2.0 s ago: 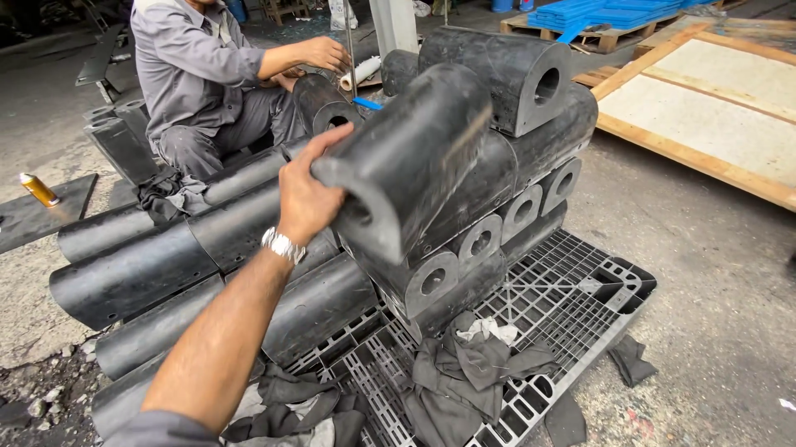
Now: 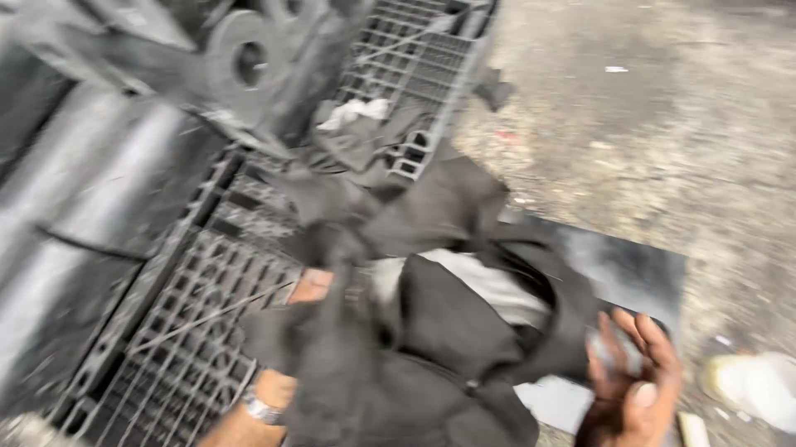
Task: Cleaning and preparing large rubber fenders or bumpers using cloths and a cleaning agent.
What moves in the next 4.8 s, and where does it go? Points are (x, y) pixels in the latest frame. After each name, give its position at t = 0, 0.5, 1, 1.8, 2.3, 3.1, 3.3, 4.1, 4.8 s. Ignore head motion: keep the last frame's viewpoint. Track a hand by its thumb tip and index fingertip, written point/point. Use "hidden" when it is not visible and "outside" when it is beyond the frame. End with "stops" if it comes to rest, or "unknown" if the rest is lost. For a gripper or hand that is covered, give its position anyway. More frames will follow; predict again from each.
black D-shaped rubber fender: (628, 341) (596, 325) (544, 296) (549, 303) (552, 304) (581, 284) (581, 275) (582, 236) (590, 251)
large dark grey rag bundle: (429, 317) (544, 274) (561, 293) (633, 312) (591, 355) (494, 339) (420, 357) (465, 345) (421, 365)
left hand: (339, 282)/(340, 265) (480, 331)/(459, 295) (469, 336)/(450, 288) (481, 322)/(466, 291) (475, 291)/(452, 278) (504, 226)/(484, 249) (514, 203)/(489, 223) (535, 180)/(516, 189) (526, 200)/(485, 228)
right hand: (647, 379)/(651, 330) (474, 275)/(522, 245) (590, 281)/(601, 269) (644, 340)/(674, 327) (568, 361)/(618, 374) (500, 342)/(507, 341) (441, 351)/(442, 341) (436, 346)/(430, 317) (419, 312)/(427, 288)

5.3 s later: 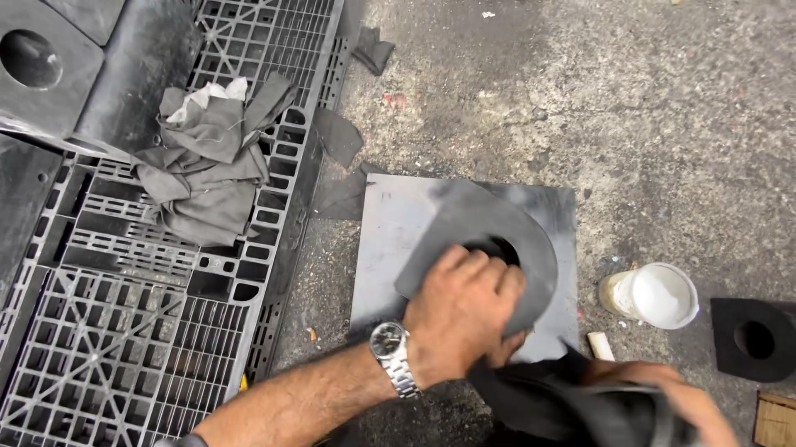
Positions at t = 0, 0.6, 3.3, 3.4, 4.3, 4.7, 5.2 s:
black D-shaped rubber fender: (485, 255) (500, 243) hidden (552, 431) (552, 431) (552, 431) (605, 430)
large dark grey rag bundle: (578, 404) (520, 294) (87, 359) stops
dark grey rag with white patch: (221, 114) (221, 114) (554, 306) (532, 298) (545, 264) (457, 245) (489, 264)
long cream-white rod: (602, 348) (602, 348) hidden hidden hidden (739, 262) outside
left hand: (527, 334)/(501, 272) (455, 320)/(420, 247) (485, 334)/(491, 302) (498, 296)/(477, 270) (535, 344)/(520, 267) (638, 326)/(645, 234) (637, 305)/(640, 245)
right hand: (620, 436)/(614, 388) (409, 321)/(421, 264) unknown

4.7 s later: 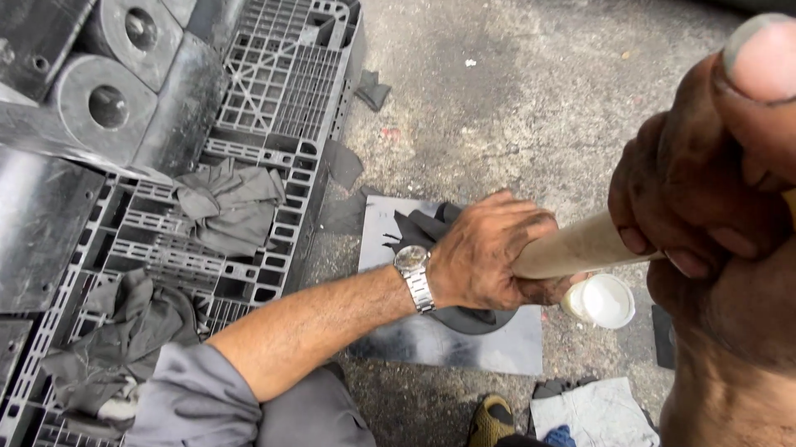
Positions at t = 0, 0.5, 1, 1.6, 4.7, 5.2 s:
black D-shaped rubber fender: (470, 310) (505, 327) (511, 320) (496, 313) (513, 294) (519, 284)
dark grey rag with white patch: (429, 233) (424, 225) (431, 210) hidden (431, 132) (431, 132)
long cream-white rod: (609, 238) (706, 171) (689, 165) (603, 181) hidden hidden
left hand: (562, 293)/(561, 225) (561, 279)/(559, 234) (549, 276)/(548, 240) (513, 301)/(509, 244) (572, 317)/(553, 301) (510, 250)/(479, 221)
right hand: (762, 87)/(726, 194) (681, 137)/(717, 198) (629, 170)/(654, 220) (507, 223)/(535, 252) unknown

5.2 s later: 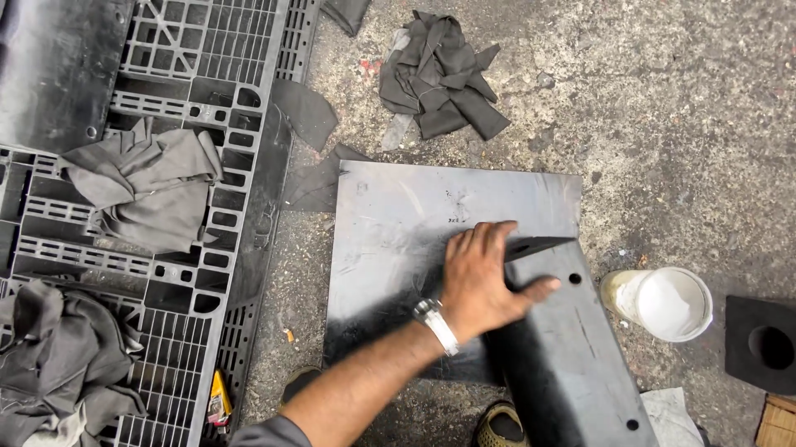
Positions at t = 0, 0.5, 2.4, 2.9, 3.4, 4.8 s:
black D-shaped rubber fender: (566, 348) (545, 408) (532, 345) stops
grey rag: (147, 184) (147, 184) (143, 191) (446, 236) (356, 107) (289, 207)
long cream-white rod: hidden hidden hidden hidden (637, 383) outside
blue cloth: (586, 446) (586, 446) (586, 446) (586, 446) (586, 446) outside
left hand: (555, 287)/(509, 227) (458, 337)/(424, 333) (115, 217)/(93, 203) (436, 284)/(475, 284) (332, 89)/(331, 70) unknown

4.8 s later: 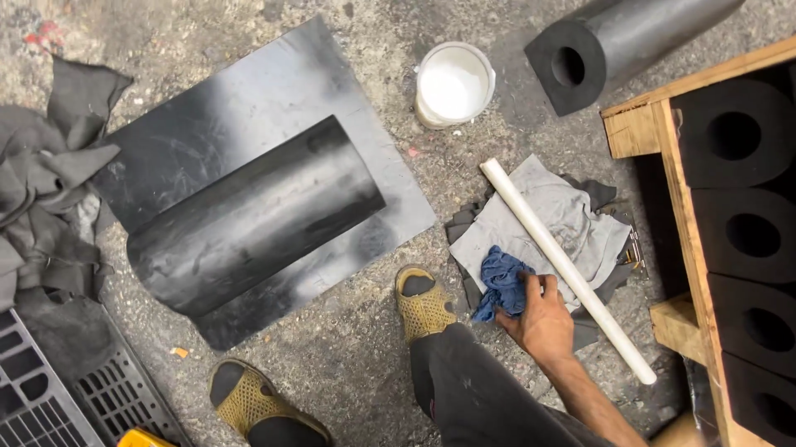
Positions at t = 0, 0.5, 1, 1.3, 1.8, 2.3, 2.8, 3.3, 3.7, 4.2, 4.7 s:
blue cloth: (502, 283) (535, 240) (499, 240) (488, 270) (455, 256) (492, 286) (456, 255) (467, 263) (455, 255) (477, 251) (459, 92)
right hand: (500, 314)/(523, 277) (563, 262)/(537, 242) (520, 260)/(500, 230) (500, 289)/(485, 245) (505, 271)/(484, 254) (548, 279)/(506, 255) (513, 252)/(497, 228) (492, 248)/(471, 249) (489, 239)/(468, 233) (498, 234)/(464, 217) (465, 117)/(482, 68)

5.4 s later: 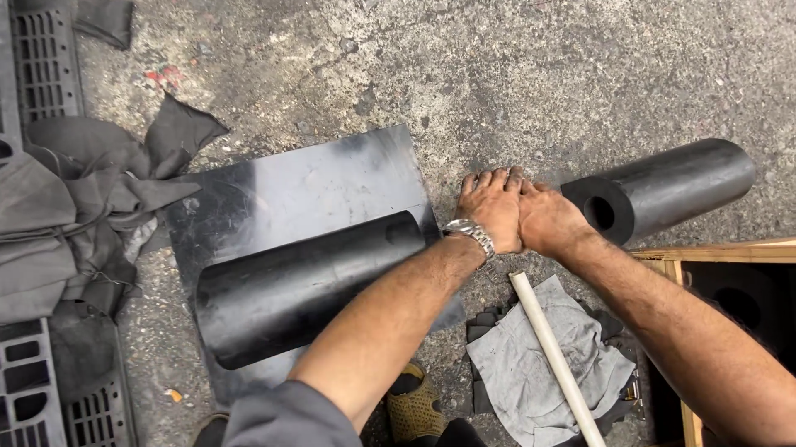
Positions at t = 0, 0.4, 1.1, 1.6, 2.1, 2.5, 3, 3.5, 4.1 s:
black D-shaped rubber fender: (305, 288) (305, 288) (305, 288) (357, 297) (364, 291) (384, 294) (374, 296) (378, 279) (349, 284)
blue cloth: (524, 219) (517, 221) (538, 254) (268, 324) (303, 322) (229, 298) (327, 285) (428, 272) (272, 315)
left hand: (520, 253)/(509, 167) (509, 253)/(509, 168) (210, 420)/(201, 347) (234, 387)/(223, 353) (175, 386)/(227, 370) (203, 369)/(254, 364) (188, 349)/(242, 328) (298, 343)/(284, 323) (199, 339)/(233, 319)
right hand: (518, 218)/(508, 197) (537, 216)/(531, 221) (544, 271)/(542, 240) (282, 359)/(259, 315) (303, 318)/(297, 282) (233, 316)/(244, 290) (302, 331)/(297, 309) (416, 287)/(412, 265) (276, 375)/(265, 353)

